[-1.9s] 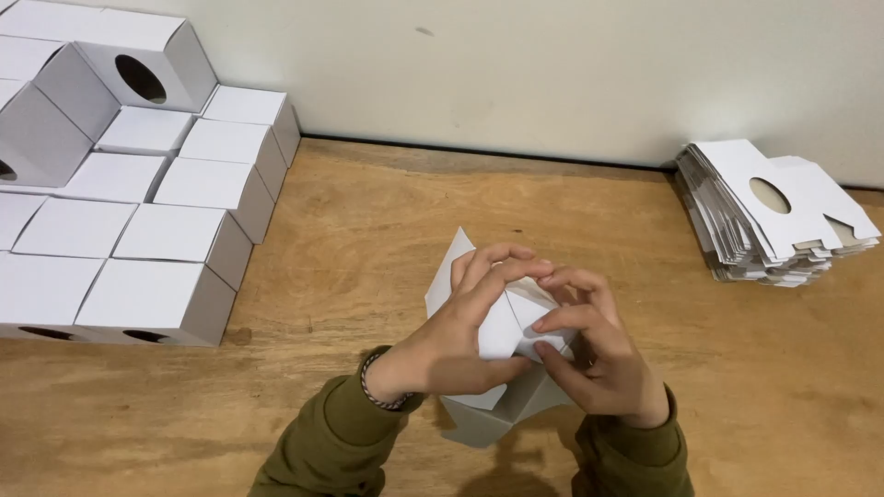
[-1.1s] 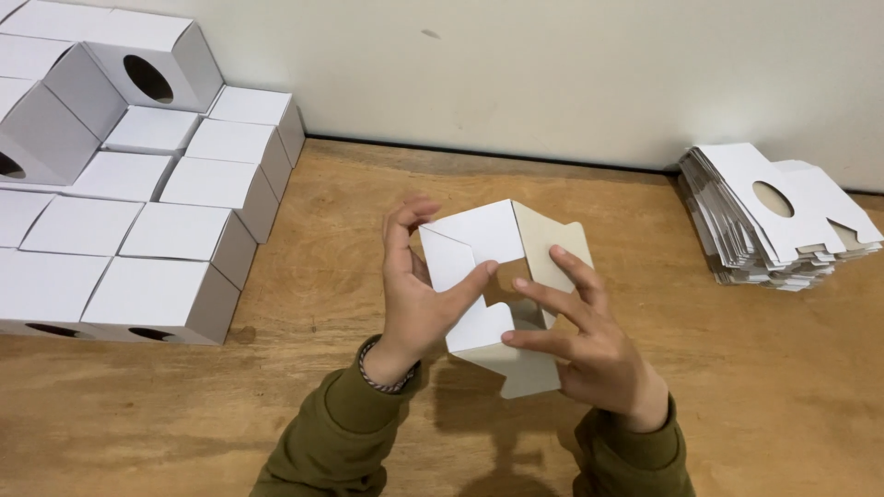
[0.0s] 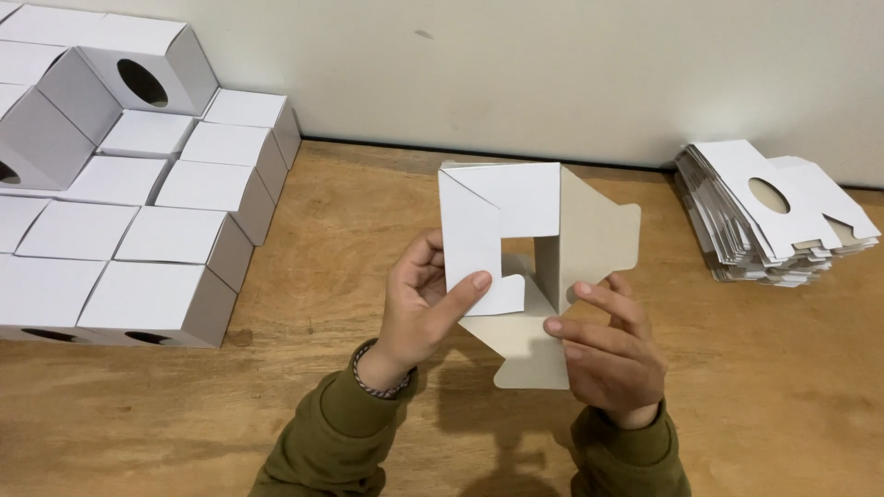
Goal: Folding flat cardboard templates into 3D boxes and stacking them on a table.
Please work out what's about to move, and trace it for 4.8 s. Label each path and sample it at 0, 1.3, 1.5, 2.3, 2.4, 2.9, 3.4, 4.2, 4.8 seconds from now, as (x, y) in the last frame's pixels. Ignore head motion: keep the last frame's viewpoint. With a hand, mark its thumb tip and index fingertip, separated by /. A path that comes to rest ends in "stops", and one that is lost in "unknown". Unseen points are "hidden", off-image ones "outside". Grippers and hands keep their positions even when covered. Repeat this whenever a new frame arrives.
white cardboard box with oval window: (518, 262) (541, 257) (539, 253) (523, 251) (525, 250) (549, 262) stops
left hand: (483, 276)/(472, 244) (536, 326)/(519, 307) (534, 327)/(516, 306) (511, 320)/(493, 281) (512, 326)/(491, 281) (533, 351)/(519, 291) (529, 312)/(510, 292) (539, 329)/(515, 319) (544, 335)/(515, 325)
right hand: (568, 351)/(561, 347) (595, 304)/(625, 321) (592, 308)/(650, 326) (582, 314)/(594, 314) (579, 315)/(598, 312) (626, 313)/(665, 253) (600, 365)/(615, 297) (594, 315)/(632, 267) (590, 313)/(608, 290)

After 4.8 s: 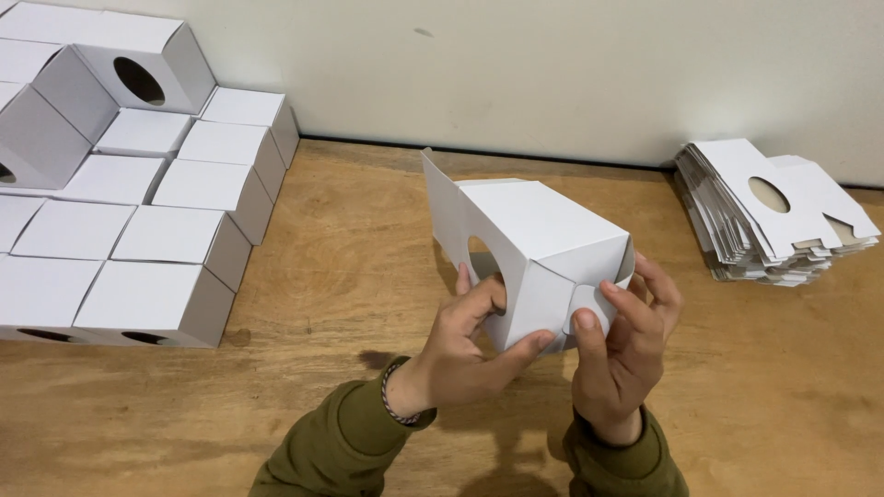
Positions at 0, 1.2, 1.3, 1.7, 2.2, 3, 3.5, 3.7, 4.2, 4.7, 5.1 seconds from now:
white cardboard box with oval window: (541, 262) (536, 260) (537, 262) (542, 269) (534, 256) (597, 232) (547, 256) (559, 276) (561, 301) (565, 308) (568, 307)
left hand: (543, 336)/(514, 325) (523, 318)/(504, 303) (525, 316)/(506, 303) (513, 313)/(497, 301) (515, 312)/(500, 297) (512, 328)/(511, 245) (499, 333)/(495, 261) (506, 358)/(511, 291) (499, 375)/(521, 310) (501, 370)/(498, 323) (493, 365)/(506, 287)
right hand: (589, 314)/(607, 291) (570, 311)/(608, 252) (563, 314)/(609, 255) (542, 322)/(604, 276) (571, 305)/(606, 250) (582, 301)/(648, 279) (588, 379)/(624, 378) (706, 336)/(696, 309) (607, 315)/(615, 286) (608, 307)/(592, 252) (649, 316)/(668, 285)

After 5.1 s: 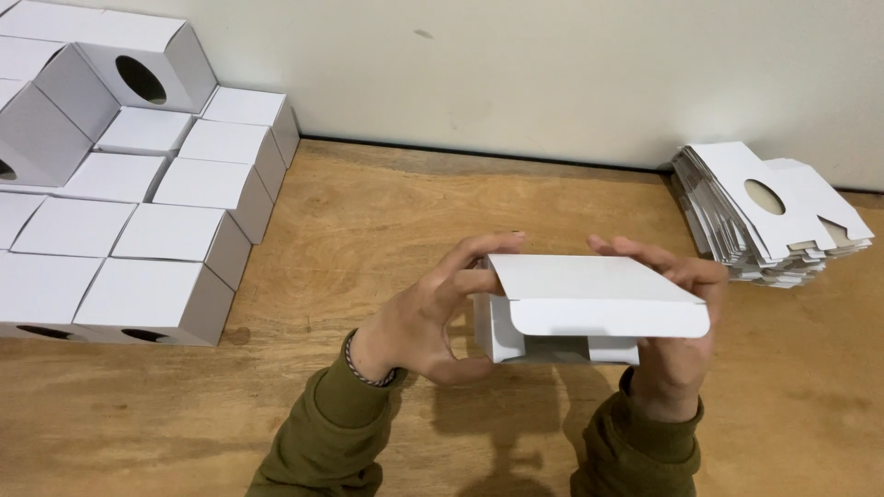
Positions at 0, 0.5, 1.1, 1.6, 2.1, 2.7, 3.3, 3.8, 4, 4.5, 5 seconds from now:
white cardboard box with oval window: (569, 304) (549, 301) (536, 298) (524, 298) (517, 314) (512, 322) (510, 322) (521, 322) (533, 312) (542, 320) (557, 328)
left hand: (495, 361)/(509, 283) (487, 348)/(481, 245) (485, 352)/(475, 241) (483, 346)/(484, 268) (496, 356)/(517, 297) (498, 366)/(524, 303) (494, 364)/(526, 300) (500, 359)/(521, 313) (484, 339)/(498, 290) (489, 344)/(504, 294) (500, 356)/(516, 322)
right hand: (649, 312)/(668, 282) (635, 346)/(624, 322) (602, 327)/(605, 325) (589, 340)/(589, 329) (552, 355)/(549, 343) (551, 344)/(542, 328) (541, 350)/(531, 337) (563, 373)/(548, 351) (617, 334)/(590, 316) (599, 396)/(600, 321) (578, 376)/(609, 344)

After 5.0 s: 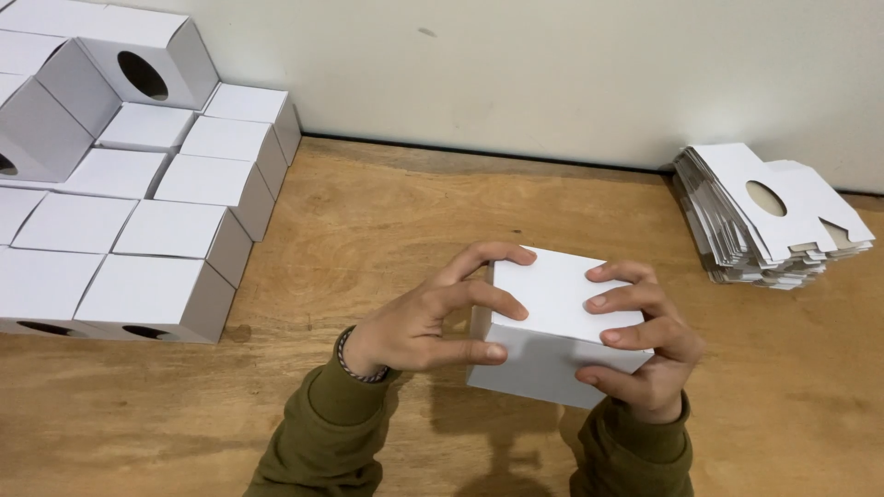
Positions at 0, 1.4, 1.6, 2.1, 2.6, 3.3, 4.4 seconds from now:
white cardboard box with oval window: (559, 326) (567, 233) (519, 224) (208, 266) outside outside hidden
left hand: (503, 353)/(519, 320) (490, 298)/(466, 231) (455, 291)/(422, 238) (198, 325)/(137, 302) outside outside (209, 346)/(160, 350)
right hand: (580, 374)/(611, 343) (621, 303)/(654, 283) (575, 307)/(588, 265) (313, 337)/(286, 279) (7, 329)/outside outside (436, 264)/(421, 238)

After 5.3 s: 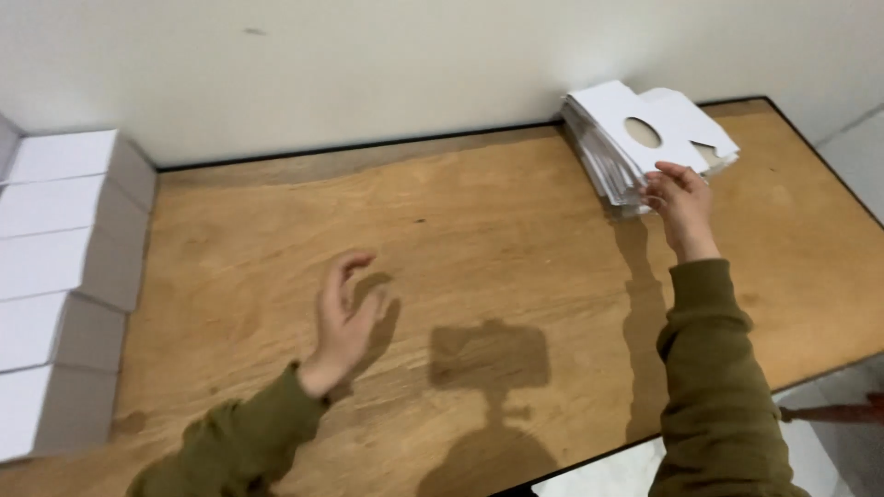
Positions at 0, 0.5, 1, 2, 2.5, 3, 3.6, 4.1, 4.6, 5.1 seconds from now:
white cardboard box template with oval window: (655, 133) (657, 132) (652, 133) (452, 200) (237, 269) (290, 210) (263, 207) (309, 194) (260, 211) (259, 213)
left hand: (381, 287)/(367, 254) (657, 149)/(591, 132) (642, 147)/(583, 136) (430, 257)/(421, 144) (333, 379)/(330, 233) (339, 264)/(237, 186) (328, 269)/(280, 190) (343, 292)/(284, 195) (287, 291)/(269, 200) (274, 283)/(312, 223)
right hand: (654, 178)/(660, 165) (699, 153)/(729, 145) (697, 151)/(723, 155) (451, 296)/(455, 180) (332, 329)/(352, 161) (388, 276)/(394, 217) (402, 278)/(421, 137) (433, 317)/(440, 194) (409, 265)/(419, 284) (424, 235)/(396, 215)

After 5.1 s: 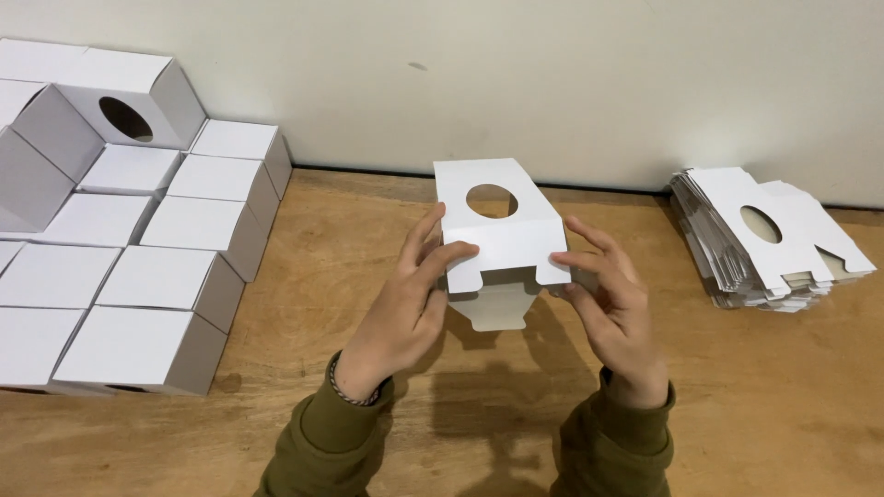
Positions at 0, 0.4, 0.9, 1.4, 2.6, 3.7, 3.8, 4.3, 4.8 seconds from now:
white cardboard box template with oval window: (499, 232) (498, 238) (501, 242) (496, 267) (496, 272) (485, 270) (484, 270) (474, 265) (475, 268)
left hand: (430, 293)/(481, 246) (447, 301)/(497, 259) (493, 294)/(482, 249) (476, 278)/(475, 284) (478, 291)/(467, 234) (479, 288)/(434, 225) (481, 288)/(435, 224) (484, 294)/(446, 229) (479, 297)/(452, 235)
right hand: (571, 281)/(554, 256) (555, 271)/(551, 246) (540, 273)/(537, 250) (521, 272)/(525, 283) (545, 281)/(539, 263) (509, 304)/(518, 278) (509, 301)/(508, 278) (504, 299)/(505, 288) (508, 302)/(506, 293)

